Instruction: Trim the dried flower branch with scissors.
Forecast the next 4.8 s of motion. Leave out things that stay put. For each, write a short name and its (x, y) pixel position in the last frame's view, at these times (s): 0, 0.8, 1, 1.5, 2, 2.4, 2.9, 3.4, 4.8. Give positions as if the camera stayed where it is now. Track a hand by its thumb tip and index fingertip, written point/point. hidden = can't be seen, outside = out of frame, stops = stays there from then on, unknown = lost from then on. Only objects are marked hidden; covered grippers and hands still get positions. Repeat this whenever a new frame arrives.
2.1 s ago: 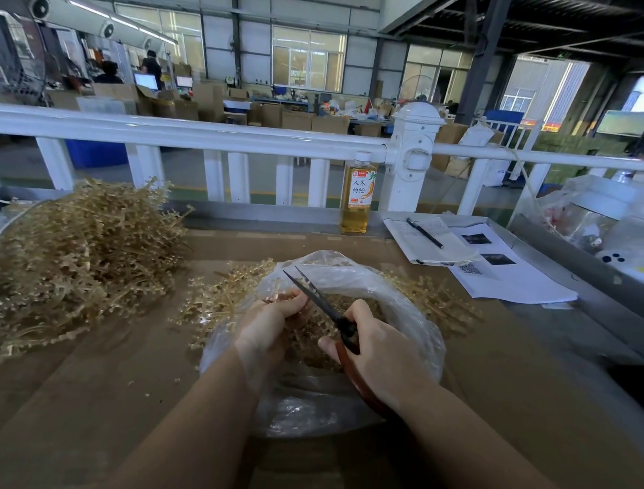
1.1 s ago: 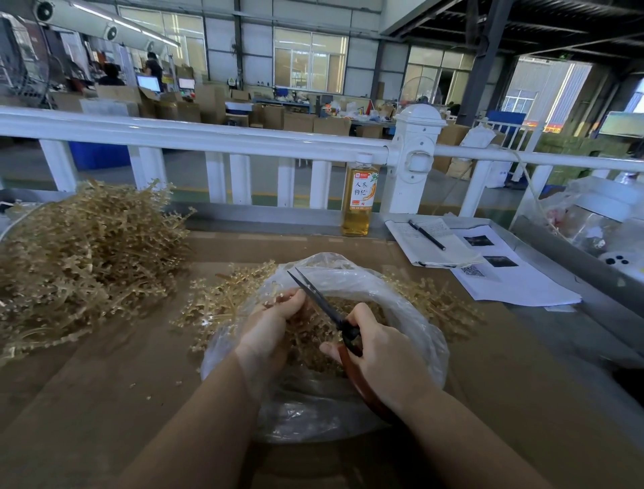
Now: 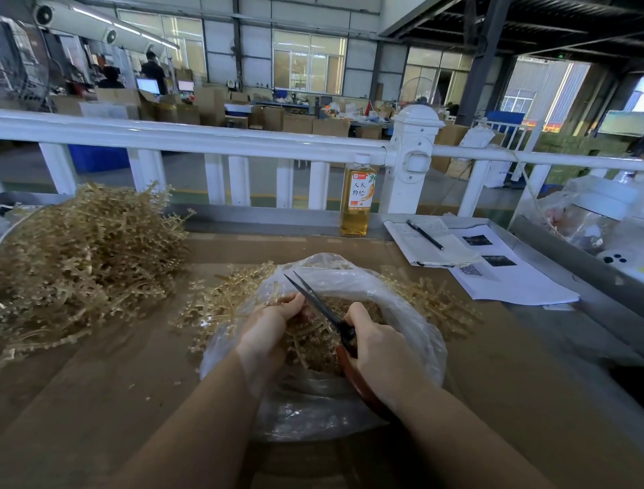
red-handled scissors: (345, 331) (347, 332) (347, 331) (346, 329) (349, 324) (360, 293) (368, 283) (353, 309) (347, 330)
golden dried flower branch: (303, 311) (304, 310) (305, 310) (307, 310) (308, 310) (316, 302) (326, 313) (307, 298) (299, 296)
left hand: (308, 298)/(310, 308) (311, 296)/(307, 298) (309, 297)/(305, 298) (313, 300)/(308, 307) (311, 298)/(312, 305) (310, 283)/(309, 287) (333, 327)/(326, 318) (320, 304)/(303, 305) (307, 311)/(291, 300)
right hand: (333, 338)/(340, 326) (333, 337)/(340, 326) (333, 337)/(340, 326) (332, 330)/(341, 329) (330, 329)/(344, 323) (346, 301)/(351, 295) (343, 295)/(360, 279) (323, 313)/(342, 306) (322, 341)/(344, 330)

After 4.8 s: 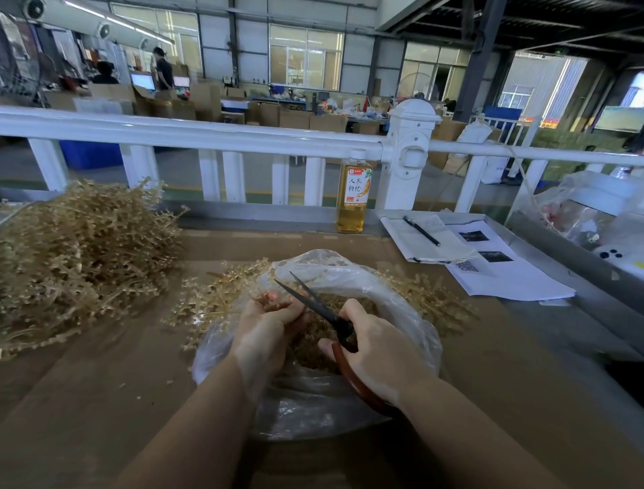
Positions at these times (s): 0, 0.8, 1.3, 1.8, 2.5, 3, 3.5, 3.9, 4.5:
golden dried flower branch: (294, 292) (293, 292) (292, 293) (295, 295) (297, 299) (291, 302) stops
left hand: (302, 308)/(285, 296) (310, 308)/(297, 295) (311, 313)/(296, 292) (295, 280)/(311, 290) (295, 291)/(299, 295) (289, 293)/(295, 292) (287, 296)/(293, 293) (286, 297)/(290, 293) (292, 288)/(297, 291)
right hand: (316, 338)/(339, 327) (323, 340)/(342, 327) (322, 341)/(341, 327) (320, 339)/(342, 325) (318, 338)/(339, 327) (311, 348)/(333, 328) (307, 344)/(332, 327) (307, 341)/(328, 316) (306, 340)/(328, 324)

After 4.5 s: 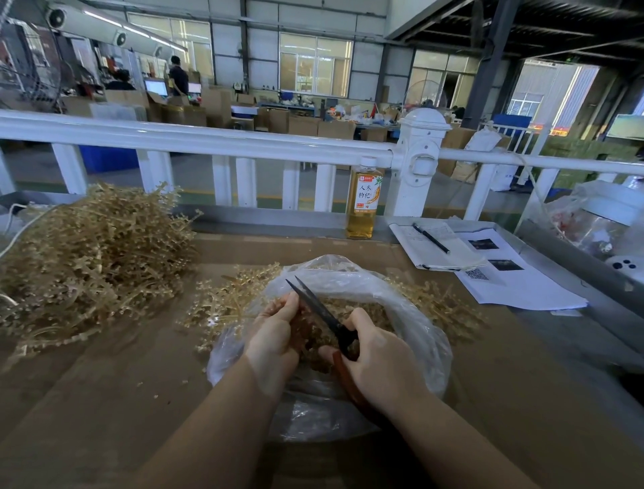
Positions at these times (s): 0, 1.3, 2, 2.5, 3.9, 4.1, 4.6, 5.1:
red-handled scissors: (343, 335) (342, 328) (344, 331) (356, 324) (350, 333) (348, 334) (349, 335) (351, 340)
golden dried flower branch: (302, 308) (308, 309) (312, 308) (319, 307) (312, 298) stops
left hand: (304, 293)/(308, 296) (312, 305)/(319, 306) (316, 302)/(322, 310) (314, 320)/(317, 304) (310, 310)/(307, 287) (306, 308)/(306, 286) (312, 312)/(310, 292) (312, 313)/(307, 293)
right hand: (318, 345)/(340, 330) (317, 337)/(341, 328) (317, 337)/(342, 328) (332, 328)/(354, 324) (323, 344)/(347, 330) stops

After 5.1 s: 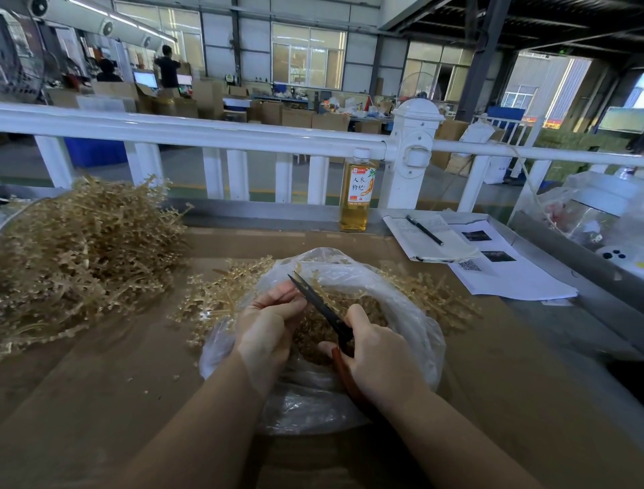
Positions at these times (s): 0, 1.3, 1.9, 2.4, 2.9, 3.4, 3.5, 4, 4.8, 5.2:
golden dried flower branch: (307, 290) (308, 297) (307, 294) (307, 295) (306, 301) (305, 301) (303, 300) (301, 298) stops
left hand: (305, 306)/(299, 286) (307, 309)/(295, 299) (308, 306)/(296, 294) (308, 312)/(310, 287) (308, 297)/(309, 294) (308, 296)/(308, 296) (304, 294)/(300, 297) (297, 296)/(300, 287) (293, 293)/(297, 288) (295, 292)/(296, 290)

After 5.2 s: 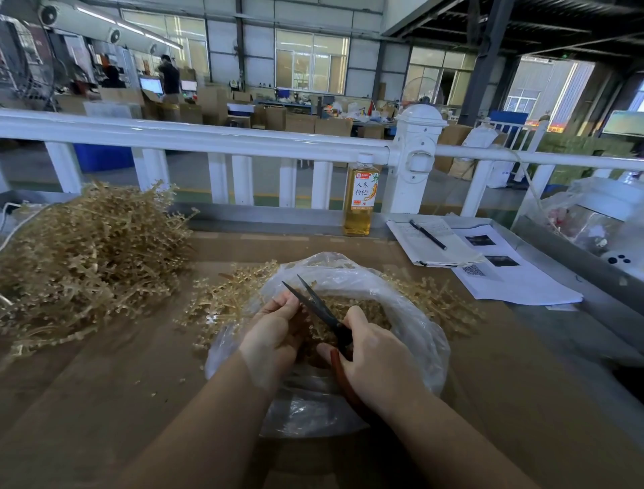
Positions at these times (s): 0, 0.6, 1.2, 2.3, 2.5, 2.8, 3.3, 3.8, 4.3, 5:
golden dried flower branch: (302, 305) (303, 305) (303, 307) (303, 307) (302, 308) (303, 308) (305, 308) (311, 311) (312, 312) (317, 308)
left hand: (300, 296)/(301, 294) (300, 296)/(304, 295) (302, 298)/(306, 293) (300, 299)/(302, 300) (300, 299)/(304, 298) (302, 298)/(304, 299) (305, 296)/(306, 301) (311, 305)/(312, 305) stops
right hand: (316, 341)/(341, 327) (312, 338)/(338, 327) (312, 338)/(338, 328) (316, 339)/(339, 324) (314, 342)/(337, 324) (313, 342)/(339, 330) (315, 341)/(338, 327) (324, 343)/(341, 328) (329, 337)/(341, 329) (336, 325)/(347, 321)

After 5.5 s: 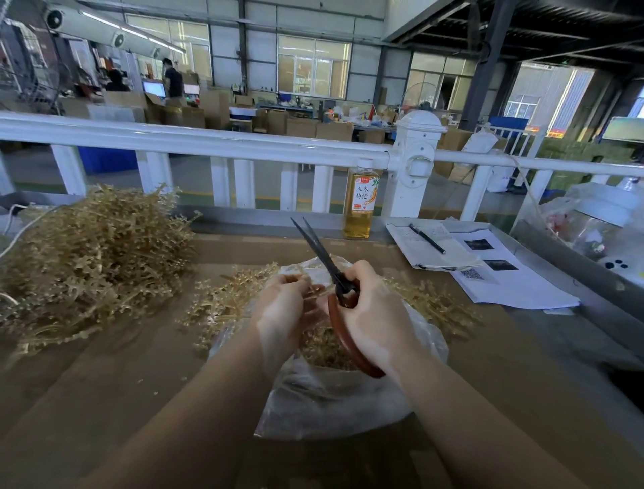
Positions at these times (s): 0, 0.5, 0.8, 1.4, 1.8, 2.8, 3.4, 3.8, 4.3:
red-handled scissors: (343, 288) (352, 273) (359, 286) (370, 290) (367, 291) (376, 287) (367, 291) (354, 302) (360, 319)
golden dried flower branch: (316, 288) (323, 277) (325, 290) (330, 295) (336, 299) (333, 297) (335, 295) (324, 300) (313, 304)
left hand: (309, 281)/(315, 280) (316, 271)/(317, 276) (327, 287)/(329, 290) (317, 284)/(322, 300) (341, 300)/(347, 303) (322, 297)/(321, 294) (343, 305)/(334, 280) (342, 314)/(338, 309) (311, 298)/(307, 303)
right hand: (319, 291)/(336, 282) (324, 295)/(333, 271) (337, 306)/(343, 284) (351, 306)/(361, 288) (344, 305)/(355, 288) (357, 301)/(365, 283) (348, 306)/(358, 288) (338, 308)/(342, 291) (333, 322)/(355, 318)

